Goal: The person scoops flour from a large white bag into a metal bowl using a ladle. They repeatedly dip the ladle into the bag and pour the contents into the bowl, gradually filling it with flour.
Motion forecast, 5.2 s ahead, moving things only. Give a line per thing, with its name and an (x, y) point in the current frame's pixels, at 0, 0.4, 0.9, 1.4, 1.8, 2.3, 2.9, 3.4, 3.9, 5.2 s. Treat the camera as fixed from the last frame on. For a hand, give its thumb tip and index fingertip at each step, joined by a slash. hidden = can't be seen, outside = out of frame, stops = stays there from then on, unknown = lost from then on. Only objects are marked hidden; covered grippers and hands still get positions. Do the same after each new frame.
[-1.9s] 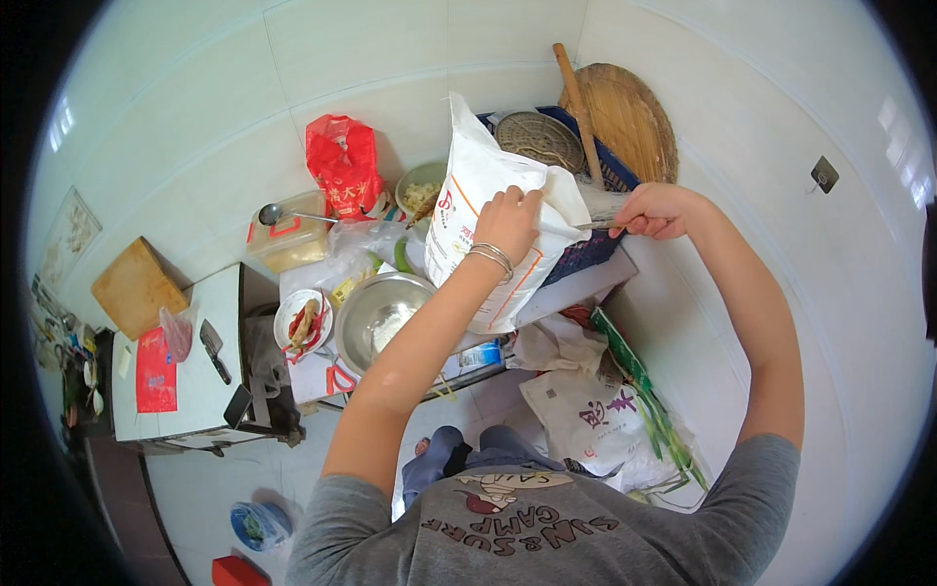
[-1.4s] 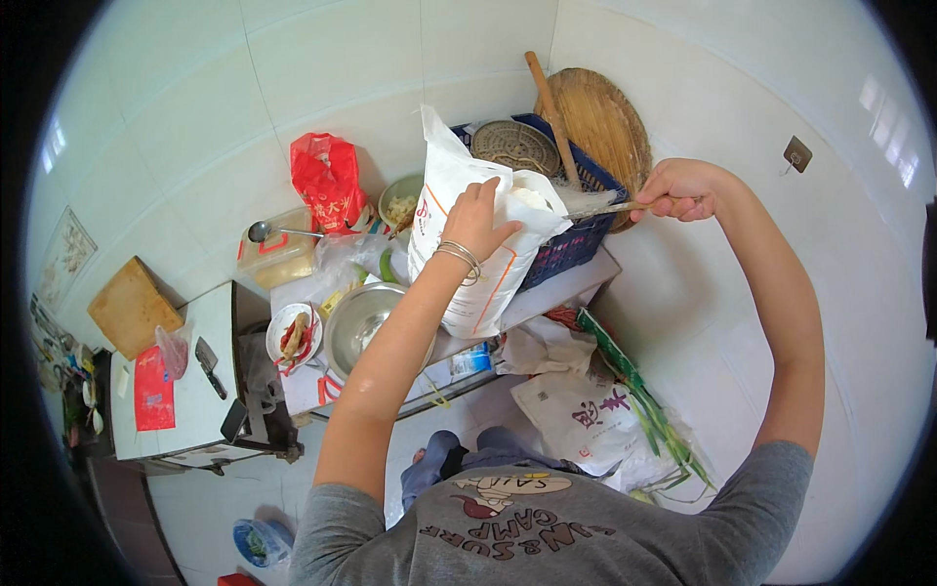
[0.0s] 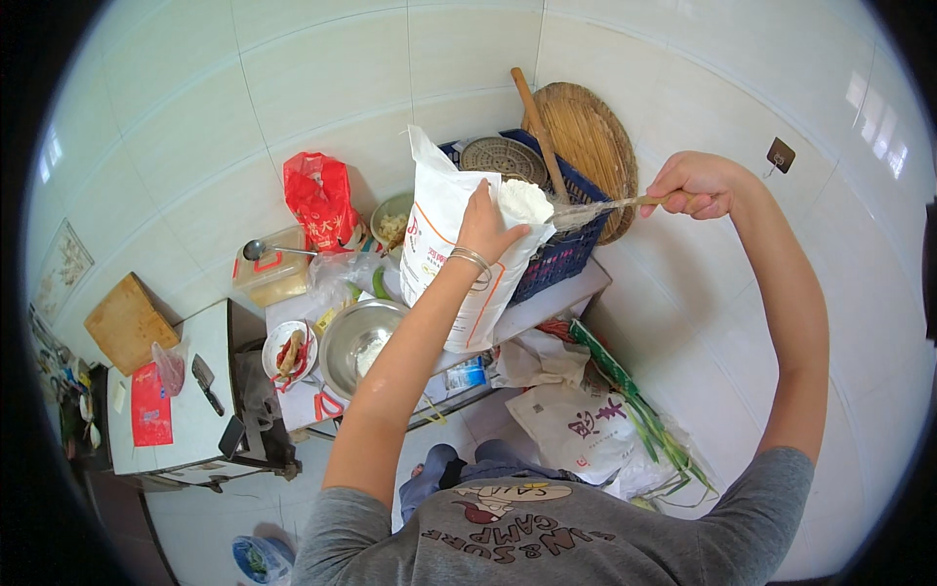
long-handled brass ladle: (586, 207) (585, 194) (570, 175) (405, 266) (380, 344) (392, 355) (400, 347) (412, 302) (577, 208) (555, 238)
left hand: (527, 229)/(483, 180) (495, 172)/(491, 167) (447, 160)/(461, 157) (320, 252)/(340, 240) (332, 335)/(353, 337) (351, 345)/(366, 349) (349, 341)/(362, 349) (345, 302)/(361, 306) (500, 221)/(499, 207) (509, 222)/(504, 213)
right hand: (654, 193)/(653, 213) (663, 178)/(661, 199) (665, 151)/(663, 176) (485, 235)/(490, 257) (421, 354)/(430, 361) (443, 394)/(436, 378) (452, 388)/(444, 374) (512, 349)/(498, 351) (663, 262)/(654, 274) (620, 268)/(622, 268)

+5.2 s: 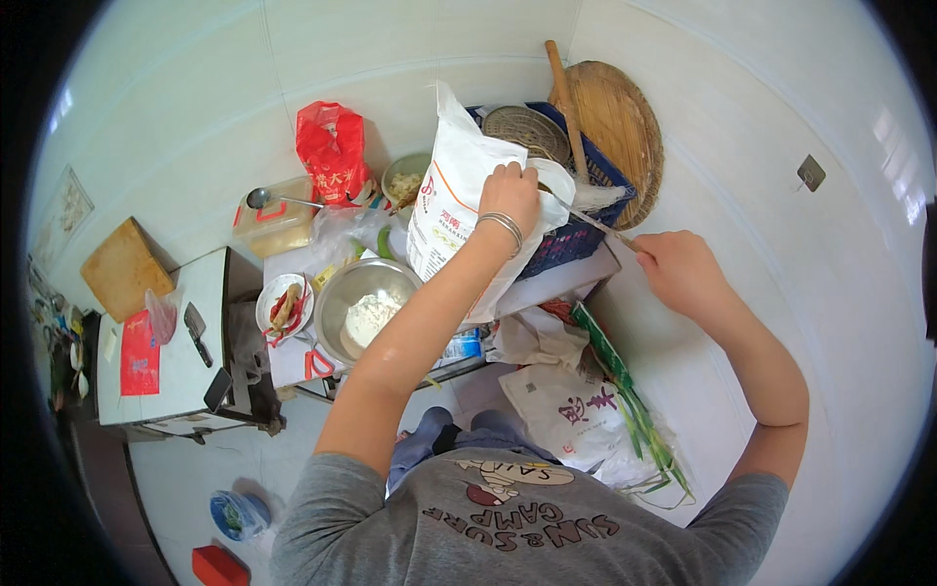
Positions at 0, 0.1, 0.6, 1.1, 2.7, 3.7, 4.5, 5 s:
long-handled brass ladle: (583, 217) (579, 211) (544, 228) (560, 220) (591, 194) (610, 193) (638, 183) (607, 164)
left hand: (533, 193)/(529, 183) (536, 200)/(534, 179) (510, 232)/(506, 207) (504, 232)/(498, 200) (546, 208)/(510, 157) (562, 209)/(531, 158) (571, 204)/(530, 153) (488, 174)/(467, 147)
right hand: (647, 258)/(647, 258) (633, 249)/(634, 249) (559, 233)/(563, 235) (576, 216)/(580, 227) (664, 190)/(656, 206) (693, 197)/(686, 212) (733, 194)/(722, 210) (740, 176)/(724, 196)

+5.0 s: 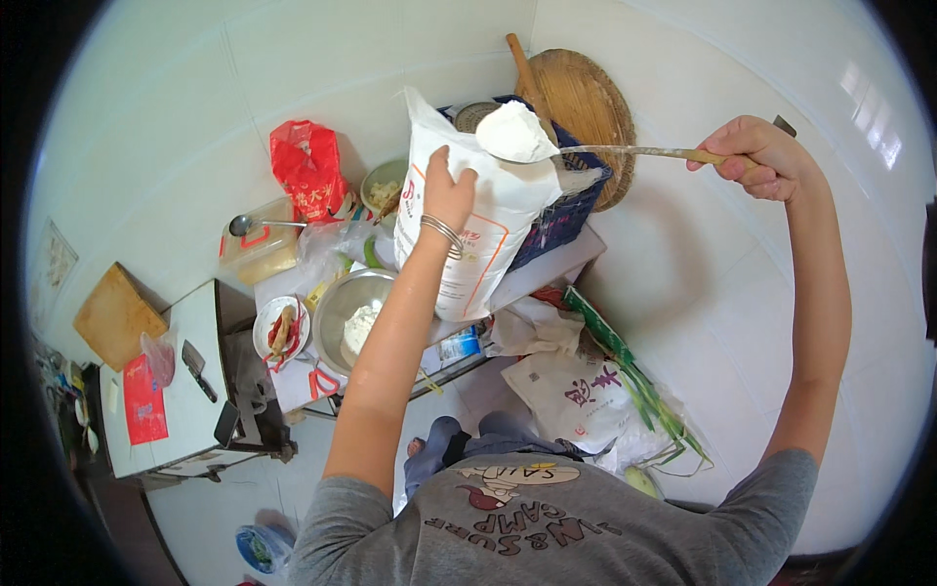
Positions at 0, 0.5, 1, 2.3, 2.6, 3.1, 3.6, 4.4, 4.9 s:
long-handled brass ladle: (586, 148) (408, 268) (379, 332) (399, 323) (396, 320) (396, 321) (432, 269) (595, 169) (576, 165)
left hand: (469, 171)/(445, 148) (342, 272)/(341, 267) (368, 330)/(355, 317) (369, 330)/(357, 316) (371, 329)/(359, 315) (366, 328)/(354, 315) (369, 287)/(359, 272) (488, 183)/(473, 165) (493, 182)/(480, 166)
right hand: (714, 144)/(701, 164) (490, 241)/(491, 257) (419, 366)/(422, 362) (457, 385)/(446, 365) (456, 383)/(442, 363) (450, 375)/(448, 361) (527, 347)/(516, 336) (682, 233)/(683, 231) (647, 180)/(649, 184)

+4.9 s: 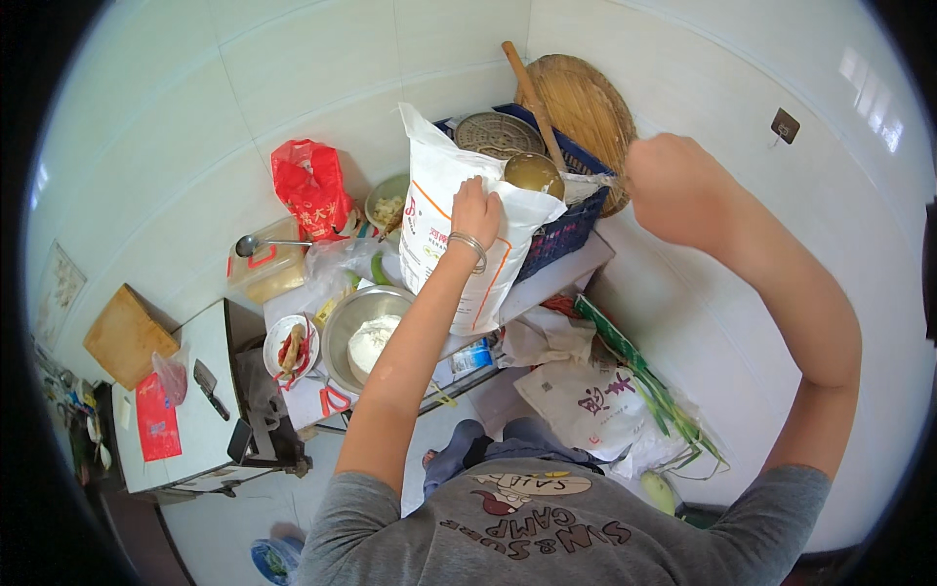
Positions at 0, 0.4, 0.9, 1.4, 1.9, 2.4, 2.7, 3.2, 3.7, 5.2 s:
long-handled brass ladle: (571, 177) (565, 192) (590, 184) (554, 192) (555, 201) (555, 210) (573, 185) (581, 179) (587, 173) (482, 206)
left hand: (493, 195)/(479, 179) (512, 180)/(490, 182) (571, 168)/(539, 187) (487, 186)/(469, 190) (512, 190)/(495, 192) (503, 177)/(487, 175) (505, 177)/(488, 171) (505, 180)/(491, 172) (506, 181)/(494, 176) (330, 204)/(358, 205)
right hand: (646, 189)/(648, 191) (607, 181)/(614, 193) (639, 172)/(637, 184) (593, 193)/(599, 190) (543, 232)/(547, 232) (563, 203)/(575, 209) (608, 166)/(609, 183) (650, 151)/(649, 169) (676, 146)/(673, 165) (628, 155)/(620, 180)

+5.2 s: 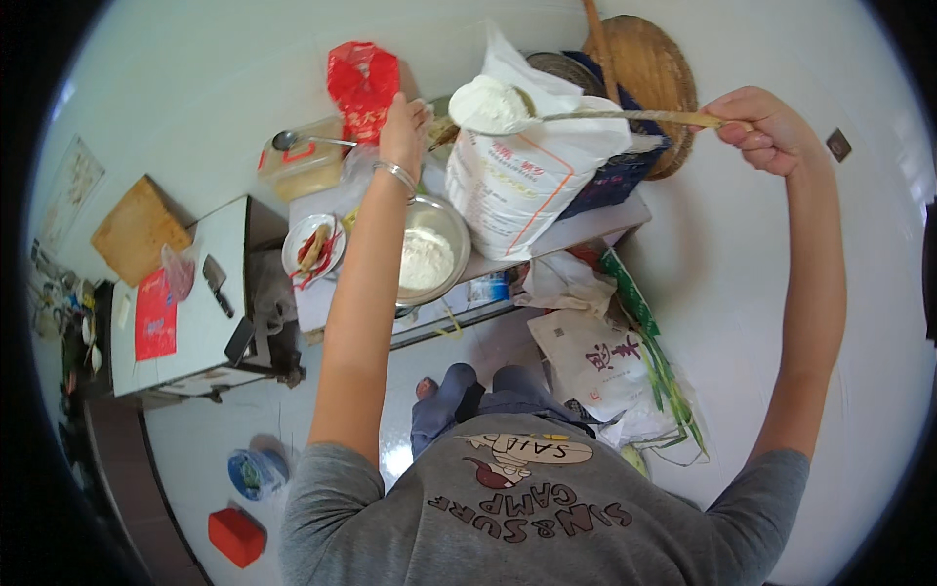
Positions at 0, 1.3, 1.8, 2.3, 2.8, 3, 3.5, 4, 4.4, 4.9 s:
long-handled brass ladle: (571, 116) (433, 263) (443, 251) (451, 241) (622, 147) (680, 130) (665, 140) (632, 133) (616, 137) (598, 141)
left hand: (398, 93)/(423, 103) (410, 280)/(399, 267) (422, 278)/(415, 262) (401, 255)/(396, 261) (443, 193)/(434, 203) (504, 143)/(497, 149) (556, 121)/(545, 115) (554, 127)/(545, 121) (539, 131)/(530, 121) (535, 129)/(527, 117)
right hand: (717, 106)/(704, 127) (488, 316)/(485, 304) (504, 314)/(501, 302) (521, 299)/(517, 299) (722, 245)/(708, 250) (758, 214)/(746, 221) (732, 192)/(730, 197) (684, 151)/(689, 159) (615, 151)/(615, 149) (603, 143)/(617, 151)

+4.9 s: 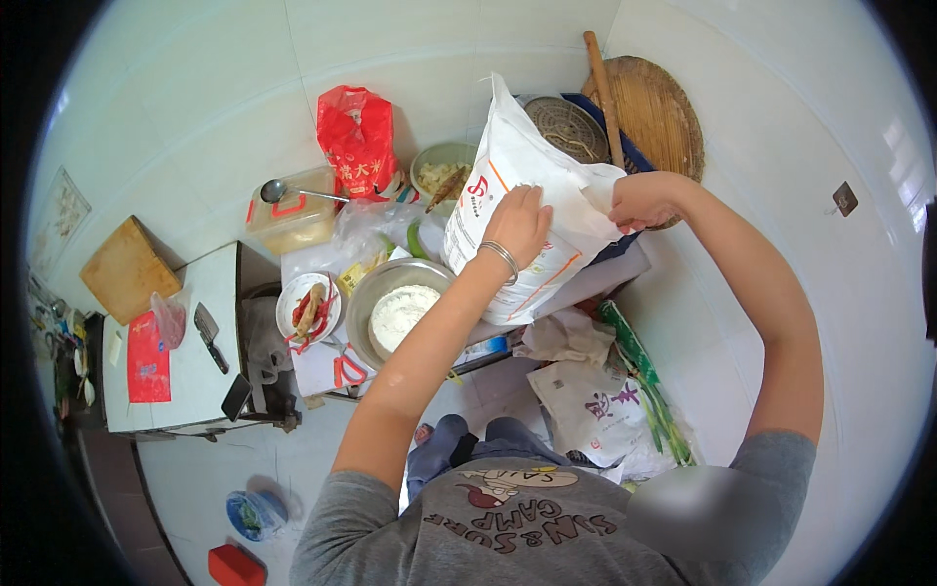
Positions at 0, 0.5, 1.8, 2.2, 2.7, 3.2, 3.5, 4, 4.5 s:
long-handled brass ladle: (612, 221) (655, 222) (694, 219) (707, 213) (711, 184) (500, 257) (441, 317) (432, 326) (443, 316)
right hand: (617, 223)/(632, 233) (664, 216)/(675, 232) (764, 228)/(775, 244) (779, 230)/(789, 249) (812, 216)/(820, 239) (627, 248)/(639, 265) (505, 326)/(519, 335) (491, 371)/(500, 370) (508, 369)/(508, 358)

